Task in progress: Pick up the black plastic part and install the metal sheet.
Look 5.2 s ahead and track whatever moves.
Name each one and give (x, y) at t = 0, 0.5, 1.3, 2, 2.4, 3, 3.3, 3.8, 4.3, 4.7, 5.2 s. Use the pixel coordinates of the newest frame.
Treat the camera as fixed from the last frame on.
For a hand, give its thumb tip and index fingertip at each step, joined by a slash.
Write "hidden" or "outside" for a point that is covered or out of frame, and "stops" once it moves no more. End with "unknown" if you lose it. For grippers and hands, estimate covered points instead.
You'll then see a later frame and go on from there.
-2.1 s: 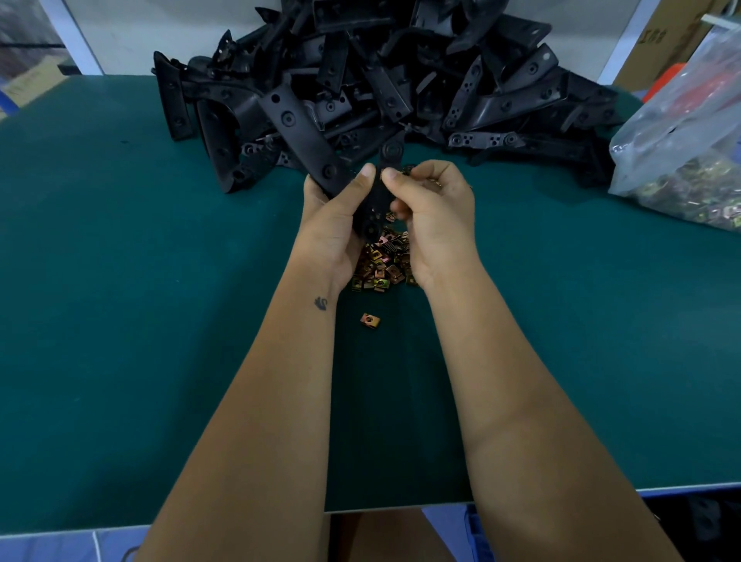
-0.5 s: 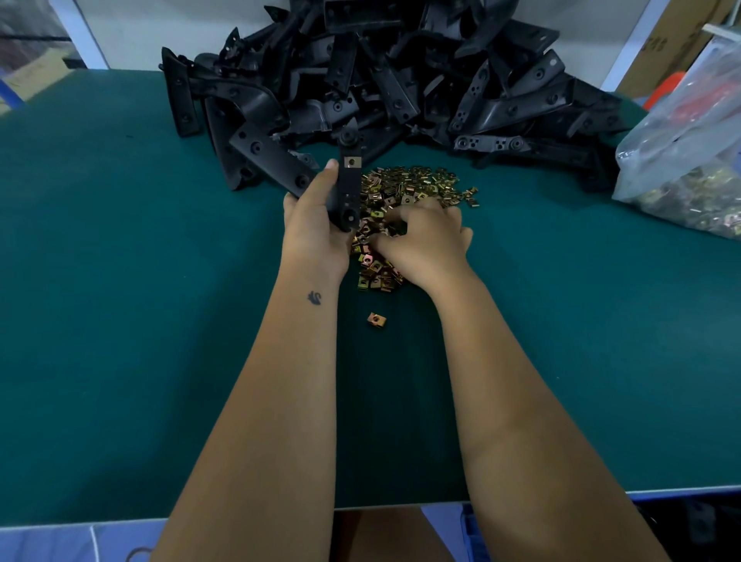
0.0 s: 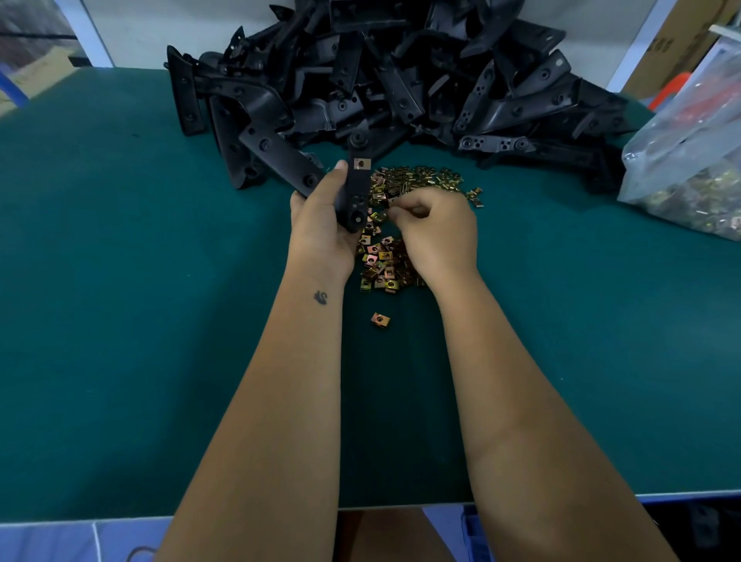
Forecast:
black L-shaped plastic bracket: (313, 182) (313, 182) (316, 180) (315, 180) (315, 179) (314, 173) (317, 171) (316, 172) (317, 168) (333, 166) (332, 170)
small brass metal clip: (362, 163) (364, 165) (366, 165) (366, 165) (366, 166) (363, 153) (368, 151) (367, 151) (370, 148) (387, 151) (387, 157)
small brass metal clip: (390, 204) (396, 194) (398, 184) (389, 181) (389, 189) (382, 186) (383, 184) (382, 189) (379, 189) (381, 190) (379, 195)
left hand: (348, 168)/(333, 173) (349, 168)/(333, 174) (352, 168)/(336, 173) (352, 169)/(335, 174) (352, 169)/(338, 173) (352, 163)/(339, 164) (358, 168)/(342, 162) (356, 169)/(340, 168) (358, 167)/(340, 166) (372, 167)/(354, 164) (373, 171)/(350, 165)
right hand: (392, 208)/(384, 205) (405, 197)/(400, 172) (405, 190)/(405, 179) (396, 187)/(389, 179) (395, 195)/(385, 178) (387, 191)/(388, 184) (387, 191)/(389, 184) (386, 193)/(389, 188) (382, 192)/(387, 187) (382, 195)/(400, 185) (383, 197)/(398, 186)

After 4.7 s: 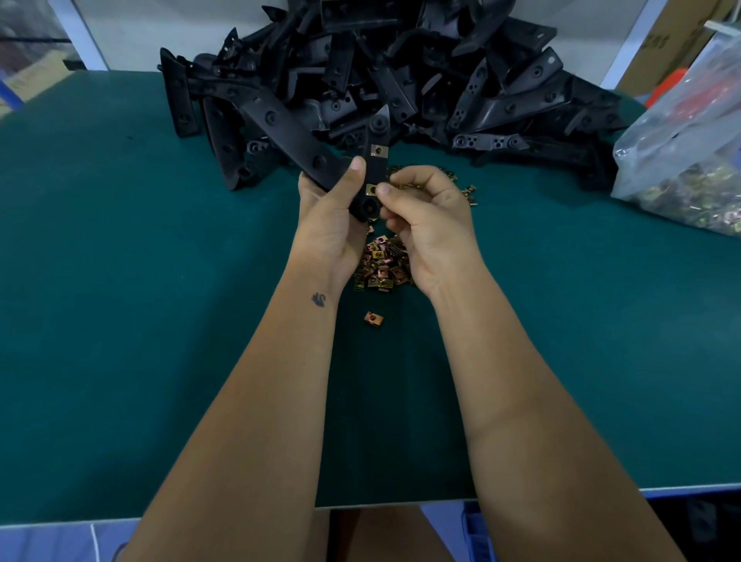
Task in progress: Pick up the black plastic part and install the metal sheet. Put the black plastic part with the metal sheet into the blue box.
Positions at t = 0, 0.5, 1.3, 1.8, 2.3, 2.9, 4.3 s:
black L-shaped plastic bracket: (325, 166) (324, 169) (367, 164) (518, 182) outside hidden hidden
small brass metal clip: (379, 151) (379, 157) (402, 112) (603, 121) outside hidden hidden
small brass metal clip: (373, 189) (371, 194) (427, 134) (628, 167) outside hidden hidden
left hand: (364, 166)/(347, 163) (365, 170)/(343, 165) (368, 165)/(361, 172) (464, 153)/(454, 159) outside outside (390, 167)/(381, 147)
right hand: (374, 195)/(391, 184) (375, 196)/(390, 185) (403, 153)/(404, 154) (537, 188)/(550, 191) outside outside (422, 200)/(416, 212)

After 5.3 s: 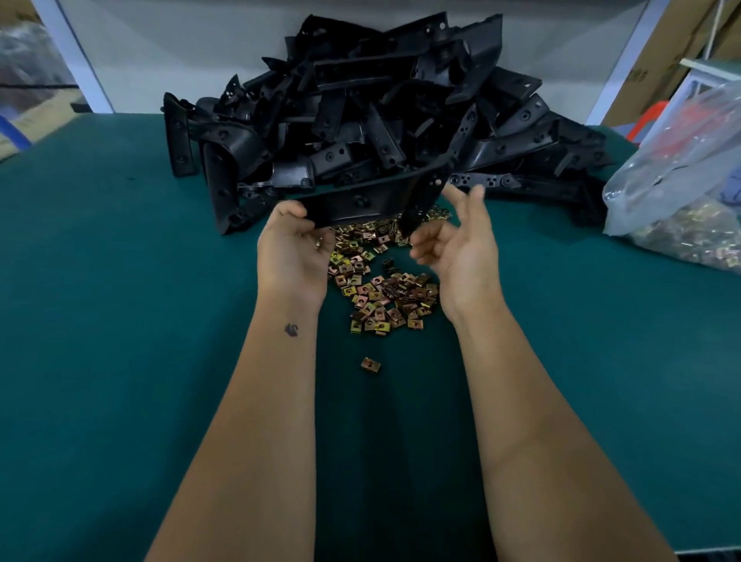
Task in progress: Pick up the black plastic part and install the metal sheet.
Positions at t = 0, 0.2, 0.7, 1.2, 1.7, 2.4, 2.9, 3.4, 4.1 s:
black L-shaped plastic bracket: (376, 199) (367, 207) (368, 195) (315, 196) (289, 217) (319, 206) (327, 207) (336, 207) (345, 208)
left hand: (311, 235)/(302, 219) (305, 213)/(288, 217) (325, 190)/(344, 187) (354, 206)/(344, 203) (339, 205)/(321, 207) (369, 214)/(347, 200) (377, 217)/(358, 204) (386, 226)/(368, 202) (392, 237)/(376, 205)
right hand: (473, 189)/(435, 187) (434, 192)/(395, 217) (427, 208)/(417, 205) (392, 238)/(391, 234) (372, 254)/(373, 255) (397, 219)/(401, 203) (406, 217)/(401, 200) (406, 210)/(403, 209) (408, 213)/(407, 214)

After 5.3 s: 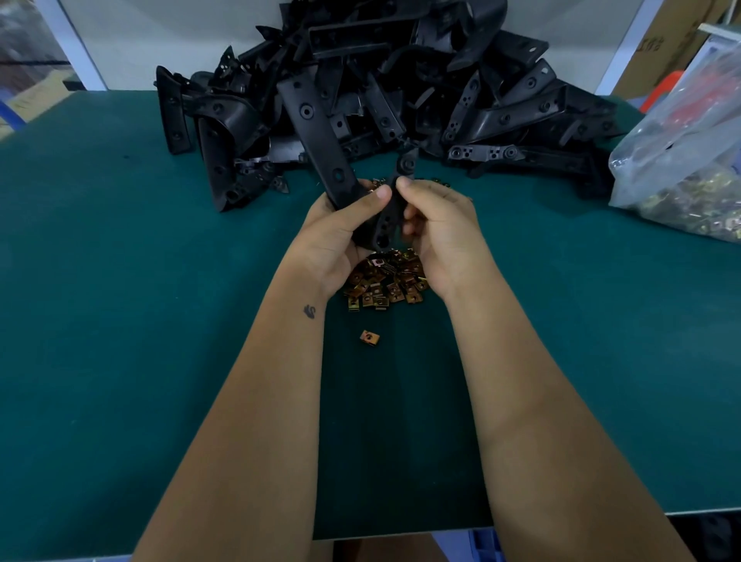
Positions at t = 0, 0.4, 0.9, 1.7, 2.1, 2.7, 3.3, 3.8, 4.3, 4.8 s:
black L-shaped plastic bracket: (343, 182) (262, 184) (275, 187) (309, 182) (306, 179) (305, 175) (308, 176) (314, 170) (323, 169) (323, 175)
small brass metal clip: (401, 182) (319, 164) (331, 167) (368, 169) (366, 166) (365, 161) (367, 160) (374, 151) (385, 154) (385, 162)
small brass metal clip: hidden hidden (371, 241) (387, 196) (383, 194) (375, 197) (375, 198) (383, 190) (391, 192) (391, 197)
left hand: (389, 194)/(381, 191) (314, 175)/(300, 180) (325, 180)/(308, 183) (355, 184)/(337, 181) (352, 183)/(336, 172) (351, 182)/(338, 168) (352, 182)/(340, 167) (361, 176)/(350, 158) (372, 177)/(361, 161) (379, 190)/(355, 174)
right hand: (396, 183)/(399, 196) (343, 237)/(357, 211) (370, 242)/(363, 232) (390, 200)/(386, 188) (388, 195)/(385, 193) (381, 199)/(378, 197) (378, 202)/(374, 198) (387, 193)/(387, 188) (395, 194)/(410, 192) (392, 196)/(395, 194)

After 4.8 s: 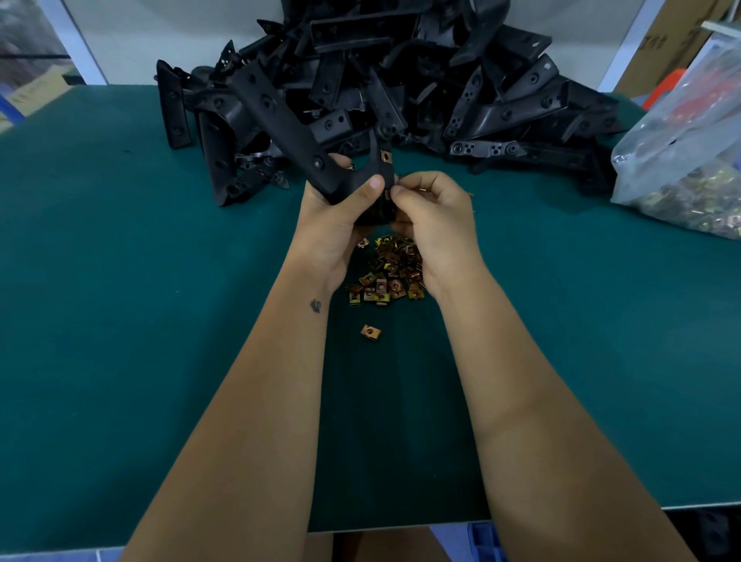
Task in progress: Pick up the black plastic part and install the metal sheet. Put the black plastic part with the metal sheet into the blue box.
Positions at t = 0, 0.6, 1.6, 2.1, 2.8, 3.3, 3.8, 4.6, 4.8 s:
black L-shaped plastic bracket: (324, 169) (323, 174) (318, 179) (312, 190) (299, 195) (301, 201) (329, 182) outside outside
small brass metal clip: (387, 156) (385, 138) (380, 143) (377, 165) (336, 150) (331, 152) (344, 123) outside hidden
small brass metal clip: (393, 191) (402, 178) (397, 181) (397, 203) (361, 187) (361, 184) (367, 140) outside hidden
left hand: (381, 185)/(357, 168) (376, 185)/(361, 165) (370, 178)/(355, 173) (365, 172)/(364, 176) (299, 154)/(322, 186) (310, 159)/(328, 186) (312, 159)/(348, 167) (727, 299)/(708, 325) outside
right hand: (393, 191)/(396, 189) (379, 173)/(396, 179) (377, 178)/(391, 181) (365, 190)/(375, 167) (340, 194)/(370, 184) (344, 194)/(365, 181) (356, 192)/(366, 177) outside outside

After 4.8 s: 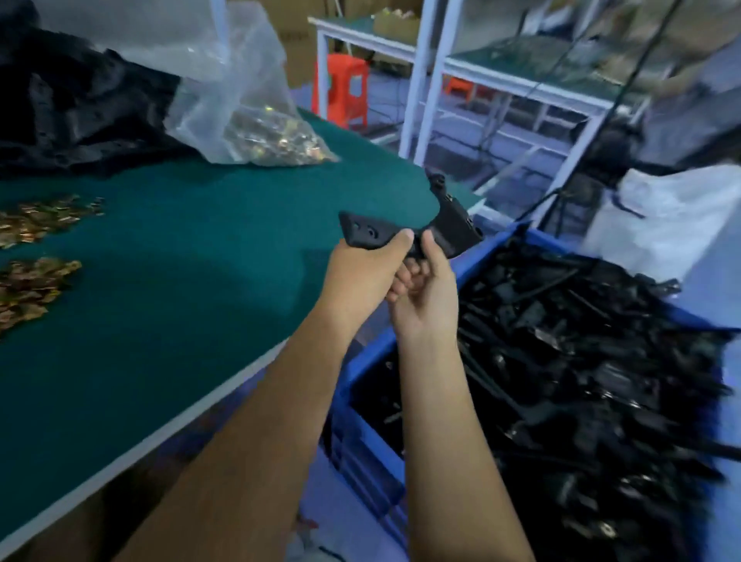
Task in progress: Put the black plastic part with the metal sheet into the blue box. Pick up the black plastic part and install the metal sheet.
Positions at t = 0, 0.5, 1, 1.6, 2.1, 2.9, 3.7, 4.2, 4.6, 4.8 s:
black L-shaped plastic bracket: hidden hidden hidden hidden (156, 109) (118, 157) outside outside outside outside
left hand: (406, 235)/(407, 266) (459, 274)/(475, 287) (225, 185)/(242, 191) outside outside outside outside outside outside outside
right hand: (419, 237)/(421, 260) (555, 305)/(551, 307) (246, 143)/(234, 120) (37, 184)/(23, 172) (143, 81)/(134, 93) (134, 171)/(135, 161) outside outside outside outside

